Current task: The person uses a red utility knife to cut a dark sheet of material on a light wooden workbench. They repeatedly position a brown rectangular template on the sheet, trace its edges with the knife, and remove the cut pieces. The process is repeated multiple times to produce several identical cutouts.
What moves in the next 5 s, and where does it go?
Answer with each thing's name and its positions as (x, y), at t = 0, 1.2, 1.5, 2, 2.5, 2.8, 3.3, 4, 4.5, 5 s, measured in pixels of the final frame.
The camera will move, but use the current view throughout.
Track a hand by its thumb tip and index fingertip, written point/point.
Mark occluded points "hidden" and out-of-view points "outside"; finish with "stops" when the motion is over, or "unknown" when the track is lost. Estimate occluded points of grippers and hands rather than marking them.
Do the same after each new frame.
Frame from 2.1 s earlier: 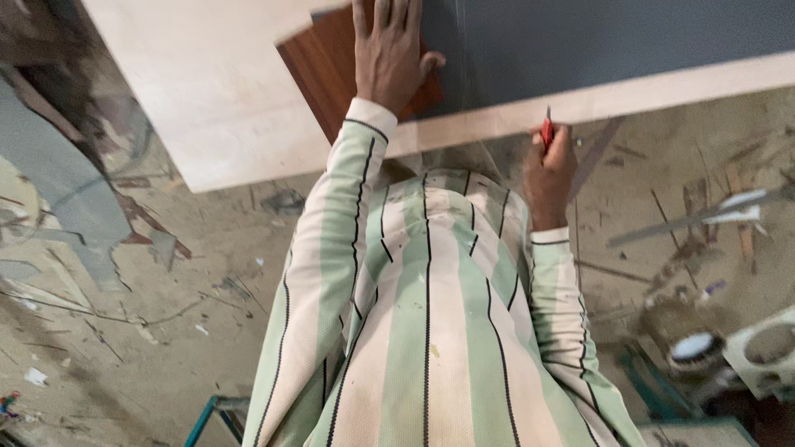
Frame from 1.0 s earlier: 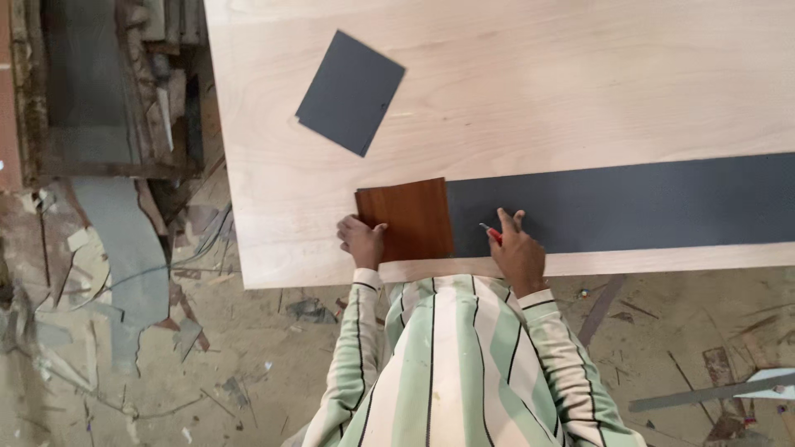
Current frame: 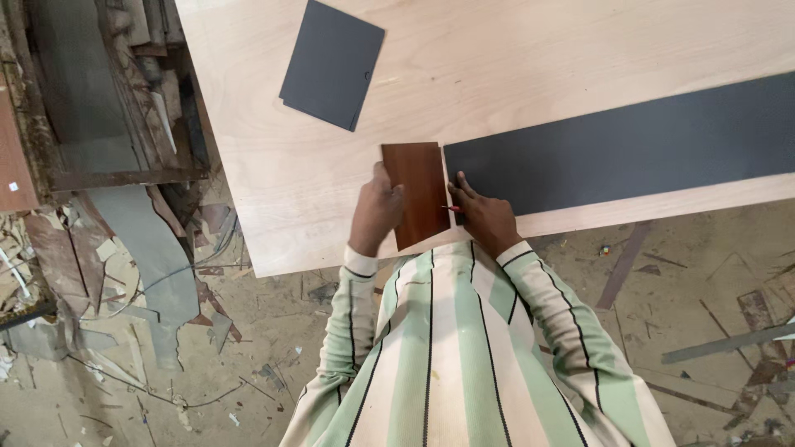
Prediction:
red utility knife: (453, 209) (604, 216) (618, 206) (609, 194) (566, 204) (590, 204) (573, 203) (480, 239) (484, 238) (497, 213)
brown rectangular template: (417, 194) (358, 126) (487, 183) (515, 176) (415, 192) (433, 191) (431, 184) stops
long dark gray sheet strip: (621, 151) (621, 151) (621, 151) (680, 136) (590, 148) (602, 141) (547, 144) stops
dark gray rectangular cutout: hidden (278, 96) (308, 101) stops
left hand: (397, 187)/(386, 174) (322, 169)/(335, 164) (448, 191)/(439, 188) (472, 174)/(457, 174) (370, 191)/(362, 191) (388, 194)/(382, 193) (389, 191)/(374, 182) (387, 179)/(379, 180) (387, 183)/(378, 178) (387, 190)/(380, 180)
right hand: (462, 209)/(449, 183) (588, 205)/(597, 188) (609, 197)/(624, 177) (600, 186)/(611, 165) (556, 196)/(569, 174) (578, 196)/(591, 173) (559, 193)/(568, 170) (484, 241)/(465, 216) (487, 238)/(471, 214) (494, 207)/(490, 190)

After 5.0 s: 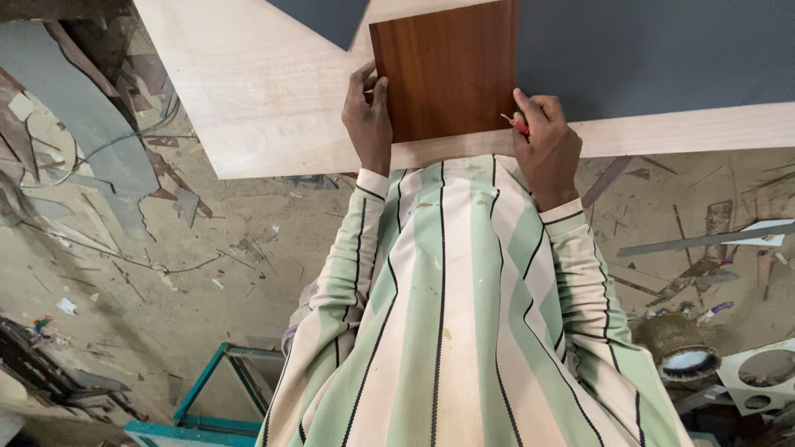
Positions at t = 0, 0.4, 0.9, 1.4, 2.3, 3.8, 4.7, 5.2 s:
red utility knife: (519, 124) (516, 130) (514, 128) (480, 125) (403, 39) (381, 12) (374, 2) (405, 20)
right hand: (517, 116)/(518, 92) (512, 121)/(513, 97) (513, 120)/(515, 92) (467, 114)/(481, 70) (390, 40)/outside (365, 8)/outside outside outside

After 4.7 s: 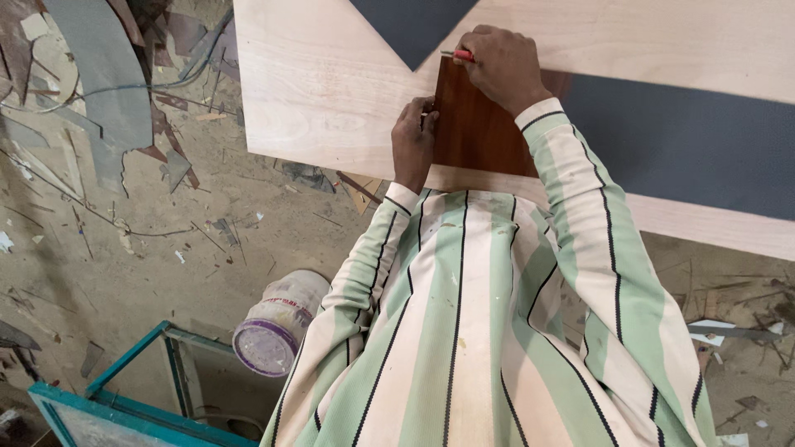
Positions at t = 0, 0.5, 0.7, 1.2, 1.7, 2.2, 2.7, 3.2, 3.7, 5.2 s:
red utility knife: (462, 55) (488, 77) (571, 155) (531, 199) (523, 197) (518, 196) (512, 195) (514, 199) (545, 188) hidden
brown rectangular template: (497, 117) (490, 122) (495, 124) (493, 124) (492, 122) (484, 129) (486, 124) (479, 127) stops
left hand: (434, 106)/(433, 93) (437, 114)/(436, 106) (437, 118)/(434, 112) (435, 120)/(430, 112) (432, 118)/(428, 112) (429, 119)/(424, 108) (506, 154)/(540, 99) (507, 155)/(554, 92) (517, 136)/(555, 86) (511, 160)/(552, 100)
right hand: (445, 46)/(455, 46) (494, 58)/(495, 31) (570, 139)/(571, 116) (545, 200)/(543, 171) (540, 196)/(537, 168) (535, 197)/(533, 171) (530, 196)/(527, 169) (532, 192)/(529, 170) (541, 189)/(553, 171) (566, 107)/(569, 118)

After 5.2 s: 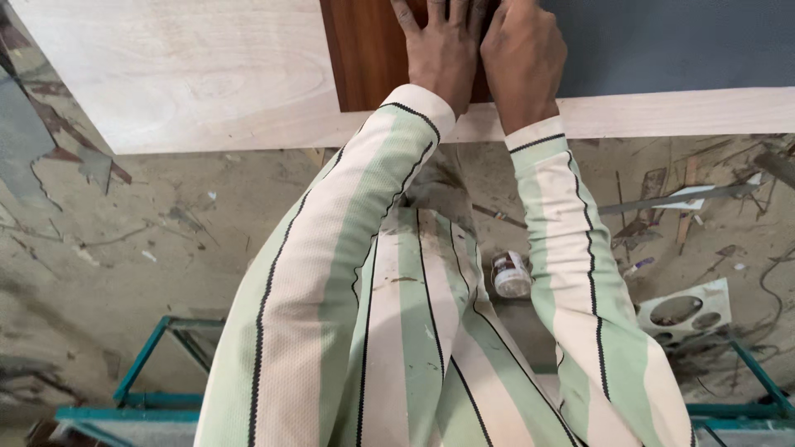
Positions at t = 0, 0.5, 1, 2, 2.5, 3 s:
red utility knife: hidden (490, 135) (526, 7) (507, 89) (499, 119) (498, 148)
brown rectangular template: (395, 43) (391, 77) (397, 47) (395, 76) (405, 46) (398, 43)
left hand: (449, 79)/outside (456, 93)/(453, 77) (451, 93)/outside (447, 72)/(456, 67) (457, 53)/outside (452, 65)/(482, 1)
right hand: outside/(512, 1) (480, 148)/(495, 146) (517, 12)/(525, 2) (507, 44)/(511, 57) (485, 137)/(506, 127) (495, 165)/(505, 162)

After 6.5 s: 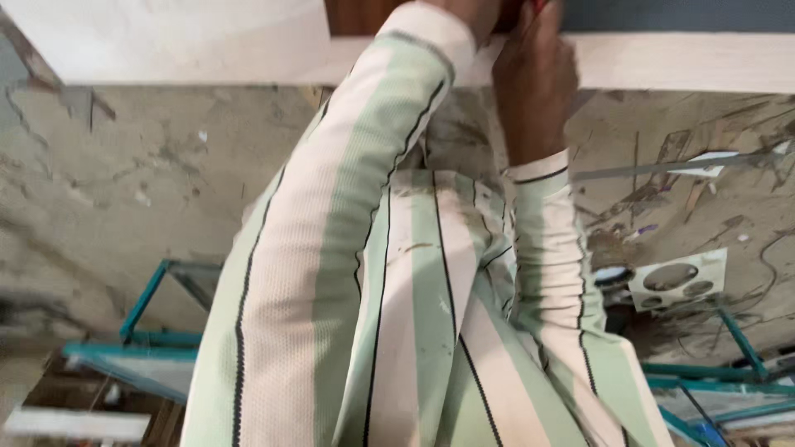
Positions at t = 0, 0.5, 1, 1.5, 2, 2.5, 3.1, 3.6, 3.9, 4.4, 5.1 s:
red utility knife: (538, 5) (520, 45) (548, 10) (494, 45) (495, 46) (481, 54) (626, 28) (610, 17) outside outside (728, 18)
long dark gray sheet strip: (671, 16) (671, 16) (671, 16) (671, 16) (671, 16) (671, 16) (671, 16) outside outside outside outside
right hand: (518, 16)/(530, 21) (515, 60)/(525, 61) (561, 18)/outside (504, 42)/outside (510, 47)/outside (512, 39)/outside (598, 6)/outside (569, 13)/outside outside outside outside

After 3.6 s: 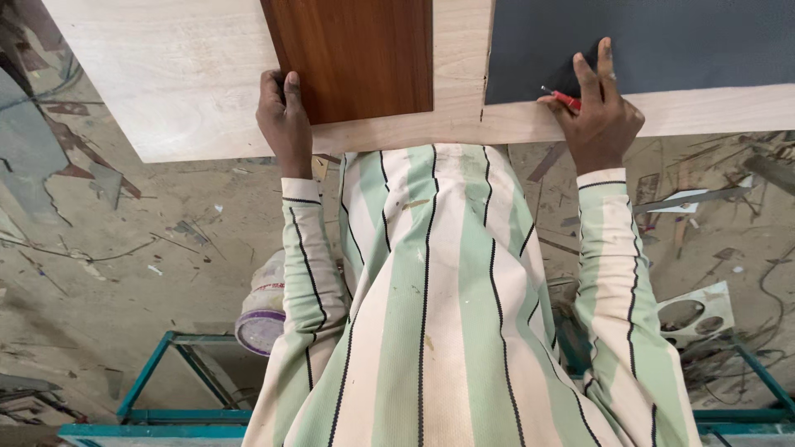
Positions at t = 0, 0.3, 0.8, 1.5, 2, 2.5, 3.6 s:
red utility knife: (565, 99) (584, 55) (519, 81) (644, 96) (571, 116) outside hidden
brown rectangular template: (354, 52) (353, 51) (315, 47) (309, 20) outside outside outside
long dark gray sheet strip: (640, 45) (651, 28) (652, 39) outside stops
left hand: (290, 70)/(293, 84) (282, 65)/(288, 76) (240, 75)/(262, 84) (237, 67)/(257, 73) outside/(191, 2) outside outside
right hand: (537, 98)/(583, 48) (548, 57)/outside (479, 72)/(538, 6) (625, 70)/(630, 62) (559, 93)/(556, 85) outside outside

